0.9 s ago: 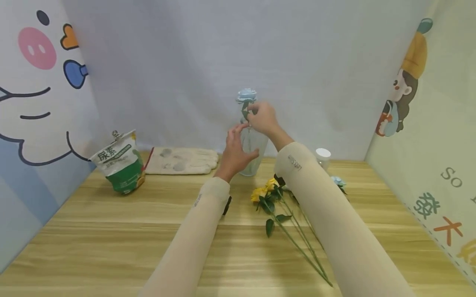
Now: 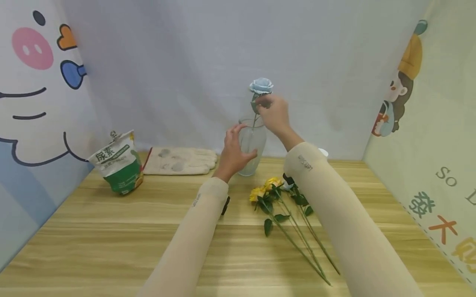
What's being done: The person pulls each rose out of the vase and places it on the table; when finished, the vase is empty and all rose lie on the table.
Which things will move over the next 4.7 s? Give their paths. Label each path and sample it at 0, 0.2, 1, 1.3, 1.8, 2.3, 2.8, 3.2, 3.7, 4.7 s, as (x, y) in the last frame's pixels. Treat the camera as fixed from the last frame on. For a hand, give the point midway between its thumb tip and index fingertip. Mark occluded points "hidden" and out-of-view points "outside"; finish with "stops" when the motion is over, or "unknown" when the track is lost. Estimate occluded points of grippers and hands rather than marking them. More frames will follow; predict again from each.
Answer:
light blue rose: (257, 107) (266, 104) (309, 83) (325, 85) (345, 126) (349, 154) (360, 175) (371, 189) (365, 203) (354, 208)
right hand: (253, 107) (262, 101) (302, 78) (319, 78) (337, 117) (340, 143) (347, 163) (355, 171) (348, 186) (343, 190)

